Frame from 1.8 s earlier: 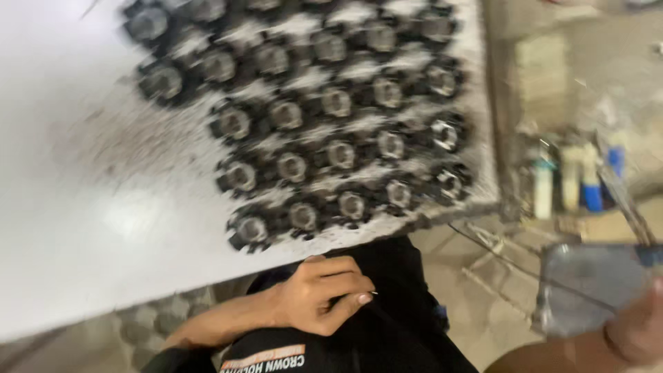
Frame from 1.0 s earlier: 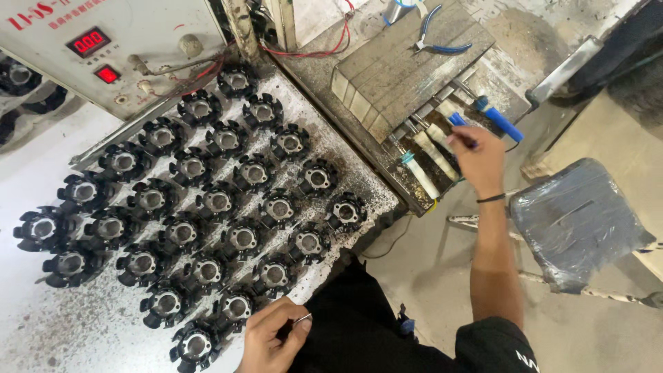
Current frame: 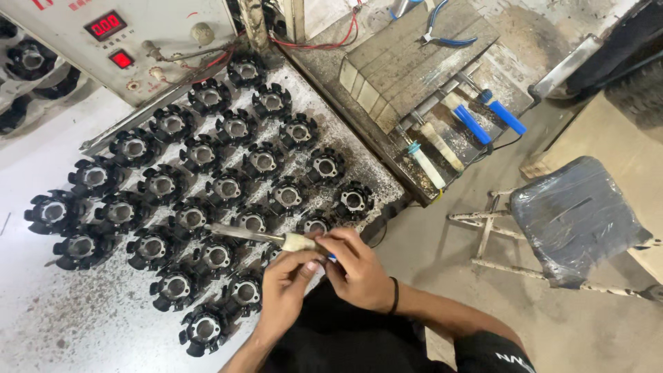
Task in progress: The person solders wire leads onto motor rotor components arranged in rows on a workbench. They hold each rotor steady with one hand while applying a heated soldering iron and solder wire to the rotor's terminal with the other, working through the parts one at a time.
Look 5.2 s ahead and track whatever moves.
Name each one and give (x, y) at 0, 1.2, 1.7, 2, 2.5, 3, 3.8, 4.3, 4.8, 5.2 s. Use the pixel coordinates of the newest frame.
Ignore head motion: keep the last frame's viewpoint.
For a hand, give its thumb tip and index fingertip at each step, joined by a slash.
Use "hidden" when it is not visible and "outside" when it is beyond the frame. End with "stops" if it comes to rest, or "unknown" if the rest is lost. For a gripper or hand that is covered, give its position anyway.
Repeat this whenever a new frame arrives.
cream and blue soldering iron with green cord: (292, 242) (277, 255) (275, 256) (228, 242) (325, 240) (335, 292) (325, 293) (326, 294) (330, 287) (323, 256)
thin solder wire: (316, 265) (299, 278) (300, 279) (261, 262) (252, 308) (227, 301) (242, 309) (242, 306) (244, 305) (198, 329)
left hand: (311, 262)/(317, 255) (299, 279)/(305, 273) (300, 282)/(305, 273) (256, 265)/(261, 255) (227, 312)/(233, 305) (229, 320)/(222, 304) (242, 332)/(240, 308) (249, 331)/(241, 308) (246, 330)/(239, 310) (190, 350)/(185, 329)
right hand: (329, 261)/(327, 244) outside outside (311, 356)/(297, 353) (347, 254)/(323, 224) (338, 302)/(328, 282) (323, 302)/(311, 285) (330, 300)/(317, 283) (333, 297)/(320, 281) (331, 259)/(318, 247)

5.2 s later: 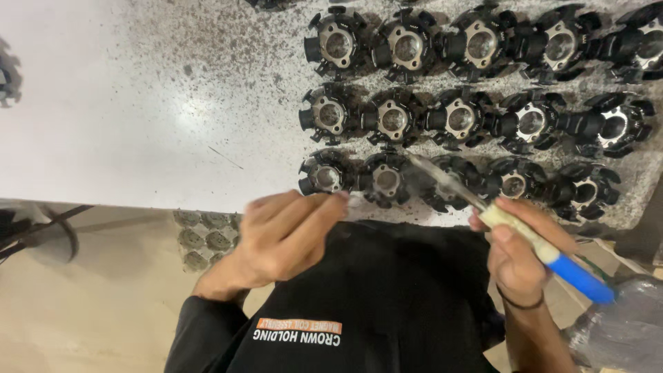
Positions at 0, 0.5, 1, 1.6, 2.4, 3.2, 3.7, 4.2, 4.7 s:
cream and blue soldering iron with green cord: (502, 221) (460, 189) (466, 182) (467, 183) (466, 182) (479, 112) (489, 95) (491, 101) (487, 102)
thin solder wire: (347, 196) (377, 122) (378, 123) (380, 118) (377, 114) (391, 36) (391, 50) stops
left hand: (322, 203)/(340, 190) (361, 137)/(368, 123) (362, 142)/(374, 123) (364, 139)/(371, 130) (366, 129)/(373, 120) (368, 53)/(395, 23) (372, 67)/(384, 55) (383, 68)/(380, 57) (377, 61)/(381, 49)
right hand: (503, 228)/(500, 202) (458, 192)/(460, 168) (463, 186)/(463, 163) (466, 188)/(465, 164) (463, 188)/(462, 164) (476, 116)/(479, 89) (486, 101)/(484, 76) (488, 109)/(488, 83) (485, 110)/(485, 82)

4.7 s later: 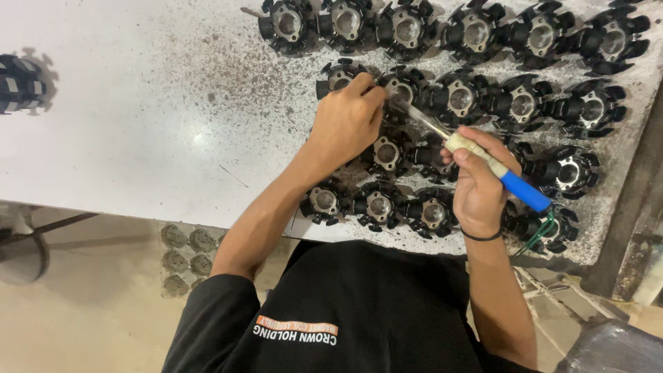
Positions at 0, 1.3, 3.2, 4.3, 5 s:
cream and blue soldering iron with green cord: (466, 147) (472, 71) outside outside outside
thin solder wire: (386, 95) (303, 167) (303, 103) hidden (313, 97)
left hand: (376, 107)/(380, 97) (383, 28)/(387, 27) outside outside outside
right hand: (465, 153)/(465, 130) (471, 74)/(469, 53) outside outside (476, 3)/outside

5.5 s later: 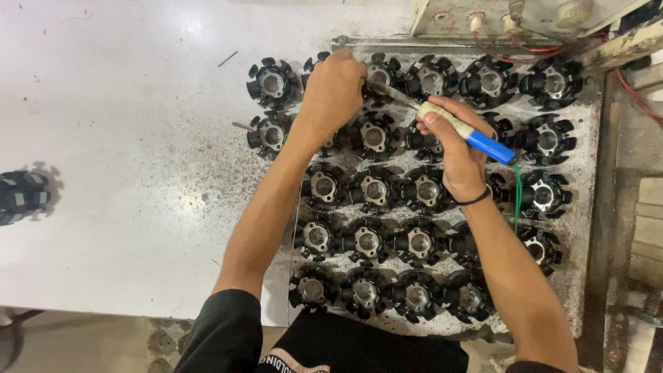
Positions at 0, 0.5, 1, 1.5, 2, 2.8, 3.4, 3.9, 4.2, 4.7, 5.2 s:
cream and blue soldering iron with green cord: (439, 115) (444, 114) (439, 113) (440, 114) (511, 108) (494, 119) (496, 120) (494, 118) (495, 117) (496, 117) (448, 160)
thin solder wire: (300, 197) (302, 193) (302, 193) (301, 192) (317, 207) (321, 203) (328, 193) (330, 191) (333, 190) (332, 188) (270, 272)
left hand: (356, 80)/(360, 79) (357, 79)/(360, 81) (356, 77)/(357, 76) (360, 78)/(359, 76) (381, 34)/(393, 26) (404, 81)/(413, 75) (412, 74)/(417, 73) (412, 77)/(415, 77) (412, 76)/(416, 74) (414, 74)/(418, 69) (348, 145)/(353, 129)
right hand: (432, 116)/(430, 99) (436, 113)/(435, 97) (431, 116)/(430, 97) (434, 115)/(432, 99) (502, 102)/(500, 86) (486, 116)/(484, 101) (487, 116)/(484, 102) (486, 116)/(483, 100) (486, 116)/(483, 100) (492, 115)/(490, 99) (435, 159)/(434, 144)

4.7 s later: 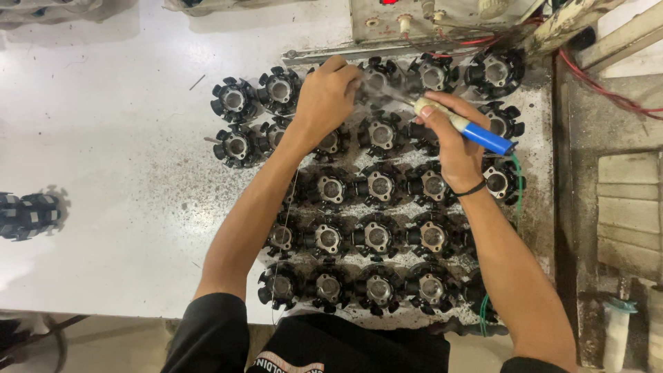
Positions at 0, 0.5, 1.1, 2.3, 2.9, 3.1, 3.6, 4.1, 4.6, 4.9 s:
cream and blue soldering iron with green cord: (437, 111) (394, 156) (391, 152) (392, 154) (392, 154) (382, 166) (388, 159) (389, 158) (393, 153) (443, 185)
thin solder wire: (293, 192) (239, 273) (241, 271) (241, 274) (242, 275) (242, 276) (243, 273) (244, 272) (244, 274) (254, 303)
left hand: (357, 78)/(361, 73) (307, 150)/(309, 135) (303, 142)/(309, 134) (304, 143)/(309, 136) (305, 144)/(311, 137) (306, 144)/(311, 139) (307, 145)/(310, 140) (304, 143)/(306, 138) (295, 135)/(299, 129) (326, 172)/(328, 162)
right hand: (431, 110)/(430, 94) (380, 156)/(380, 142) (380, 153)/(376, 140) (384, 152)/(380, 143) (383, 151)/(379, 143) (372, 163)/(373, 151) (379, 154)/(377, 147) (378, 154)/(376, 145) (384, 147)/(381, 139) (435, 183)/(430, 170)

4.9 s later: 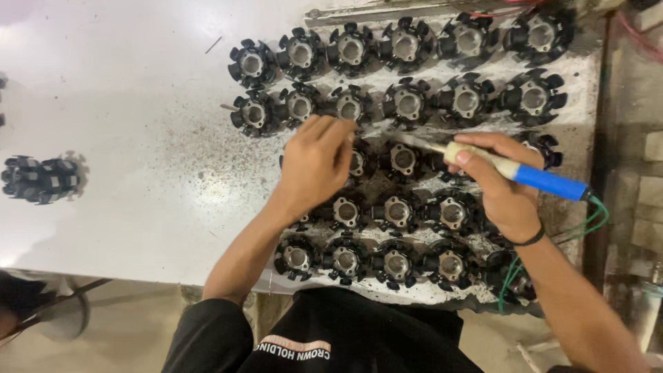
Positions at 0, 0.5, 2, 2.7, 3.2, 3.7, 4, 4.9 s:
cream and blue soldering iron with green cord: (473, 156) (497, 173) (481, 136) (481, 135) (506, 141) (475, 201) stops
thin solder wire: (272, 269) (384, 134) (392, 110) (392, 107) (390, 102) (392, 153) stops
left hand: (348, 140)/(351, 128) (374, 140)/(382, 130) (387, 109)/(386, 109) (385, 110)/(390, 107) (381, 106)/(382, 103) (381, 159)/(387, 154) (383, 161)/(385, 157) (384, 161)/(390, 158)
right hand: (465, 154)/(460, 140) (489, 167)/(485, 153) (478, 130)/(474, 119) (476, 133)/(473, 120) (504, 139)/(501, 123) (471, 198)/(471, 184) stops

